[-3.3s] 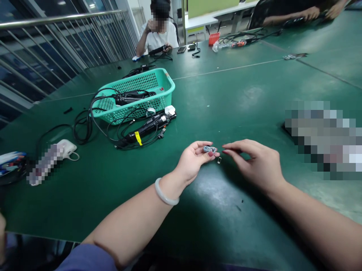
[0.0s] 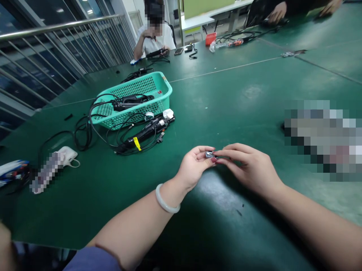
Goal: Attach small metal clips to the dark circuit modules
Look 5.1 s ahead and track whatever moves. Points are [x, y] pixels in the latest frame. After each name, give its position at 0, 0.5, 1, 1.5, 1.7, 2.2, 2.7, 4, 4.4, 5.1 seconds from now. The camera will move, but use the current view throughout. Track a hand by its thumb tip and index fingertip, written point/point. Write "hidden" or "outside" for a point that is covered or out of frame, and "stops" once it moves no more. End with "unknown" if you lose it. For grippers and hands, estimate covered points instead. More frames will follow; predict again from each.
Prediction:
small dark circuit module: [209, 155] [212, 155] [209, 151] [183, 158] [162, 172] [153, 174] [210, 148] [214, 154] stops
small metal clip: [210, 155] [215, 155] [212, 152] [188, 162] [179, 166] [160, 174] [209, 165] [221, 160] stops
left hand: [220, 159]/[213, 150] [221, 161]/[213, 149] [213, 152]/[211, 141] [188, 160]/[189, 153] [163, 173]/[166, 166] [156, 175]/[155, 171] [213, 150]/[210, 145] [222, 160]/[219, 145] [224, 162]/[221, 145] [221, 159]/[220, 146]
right hand: [220, 157]/[213, 155] [220, 156]/[215, 154] [215, 156]/[213, 150] [218, 158]/[213, 148] [223, 152]/[218, 143] [223, 152]/[217, 143] [222, 154]/[215, 152] [224, 156]/[226, 157] [224, 155]/[222, 157] [225, 157]/[222, 157]

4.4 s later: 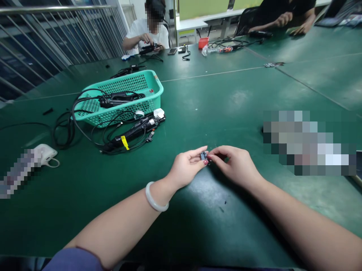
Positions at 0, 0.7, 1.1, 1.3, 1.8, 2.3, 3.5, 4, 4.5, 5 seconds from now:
small dark circuit module: [203, 156] [203, 154] [205, 155] [205, 155] [205, 154] [204, 155] [197, 152] [196, 150] [201, 153] [192, 144]
small metal clip: [209, 162] [209, 162] [209, 162] [209, 162] [209, 161] [209, 162] [207, 164] [207, 164] [207, 164] [200, 164]
left hand: [209, 162]/[208, 146] [207, 159]/[207, 147] [208, 161]/[209, 148] [208, 161]/[208, 148] [208, 160]/[208, 146] [209, 160]/[209, 148] [202, 155]/[203, 147] [199, 151]/[200, 145] [210, 159]/[200, 150] [192, 147]/[189, 143]
right hand: [210, 155]/[208, 157] [210, 157]/[208, 158] [210, 157]/[209, 158] [210, 157]/[210, 158] [211, 155]/[209, 155] [209, 154]/[210, 156] [213, 154]/[211, 156] [212, 157]/[211, 159] [210, 155]/[203, 155] [202, 161]/[200, 160]

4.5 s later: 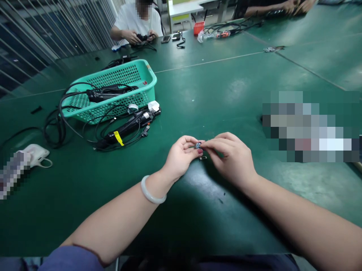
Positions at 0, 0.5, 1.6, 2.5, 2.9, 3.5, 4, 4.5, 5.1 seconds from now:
small dark circuit module: [198, 145] [188, 137] [194, 141] [194, 146] [190, 143] [191, 144] [196, 147] stops
small metal clip: [203, 158] [197, 157] [204, 157] [204, 157] [200, 157] [200, 156] [201, 149] [202, 149] [201, 156]
left hand: [207, 151]/[196, 143] [189, 140]/[185, 136] [192, 143]/[193, 138] [193, 146]/[195, 137] [193, 141]/[192, 136] [197, 144]/[193, 138] [207, 154]/[194, 145] [208, 156]/[197, 147] [202, 148]/[195, 142]
right hand: [207, 147]/[200, 147] [199, 154]/[197, 153] [207, 145]/[203, 152] [205, 151]/[199, 145] [202, 155]/[199, 154] [203, 151]/[202, 156] [205, 147]/[205, 150] [205, 147]/[207, 150] [209, 145]/[205, 146]

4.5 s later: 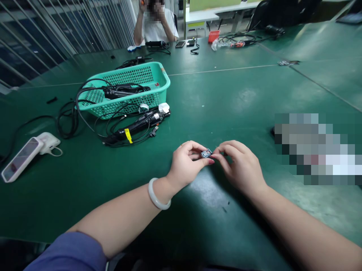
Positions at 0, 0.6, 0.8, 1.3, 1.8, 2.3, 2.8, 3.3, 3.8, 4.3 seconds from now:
small dark circuit module: [206, 154] [206, 152] [202, 149] [205, 151] [204, 153] [206, 155] [206, 156] [206, 155] [207, 151] [191, 153]
left hand: [216, 162]/[205, 152] [211, 154]/[204, 148] [208, 152]/[201, 145] [211, 154]/[204, 148] [212, 156]/[205, 148] [214, 161]/[207, 151] [214, 163]/[208, 153] [212, 160]/[206, 150] [212, 158]/[206, 145] [198, 154]/[197, 147]
right hand: [214, 153]/[215, 156] [218, 152]/[214, 152] [212, 159]/[211, 157] [214, 157]/[213, 161] [216, 157]/[215, 159] [219, 150]/[217, 154] [215, 153]/[212, 157] [215, 156]/[211, 151] [213, 153]/[210, 149] [204, 160]/[201, 154]

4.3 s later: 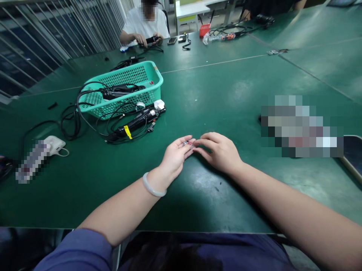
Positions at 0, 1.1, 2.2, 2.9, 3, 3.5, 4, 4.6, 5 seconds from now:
small dark circuit module: [186, 143] [141, 159] [190, 144] [197, 145] [198, 145] [200, 144] stops
left hand: [191, 143]/[191, 137] [142, 162]/[144, 158] [191, 139]/[193, 138] [199, 140]/[198, 139] [200, 141]/[199, 139] [205, 149]/[204, 138] stops
right hand: [196, 148]/[194, 143] [205, 140]/[200, 139] [204, 152]/[201, 151] [207, 141]/[202, 141] [206, 141]/[202, 143] [205, 142]/[205, 146] [205, 143]/[204, 146] [206, 143]/[206, 147] [206, 144]/[206, 149]

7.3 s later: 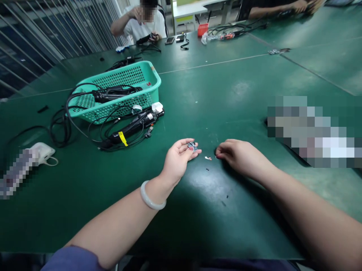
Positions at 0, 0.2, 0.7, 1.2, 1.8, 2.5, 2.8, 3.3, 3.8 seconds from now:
small dark circuit module: [192, 146] [194, 146] [201, 153] [200, 155] [200, 155] [192, 144] [198, 151] [199, 151] [203, 154]
left hand: [194, 147]/[194, 141] [197, 148]/[194, 143] [207, 158]/[201, 148] [212, 163]/[201, 151] [212, 162]/[200, 152] [198, 146]/[190, 142] [204, 153]/[196, 147] [205, 154]/[198, 148] [210, 161]/[200, 151]
right hand: [221, 154]/[219, 158] [212, 156]/[209, 157] [213, 150]/[212, 155] [206, 152]/[205, 155] [207, 152]/[204, 153] [213, 156]/[211, 157] [211, 155]/[211, 159] [211, 155]/[211, 160] [213, 149]/[213, 154]

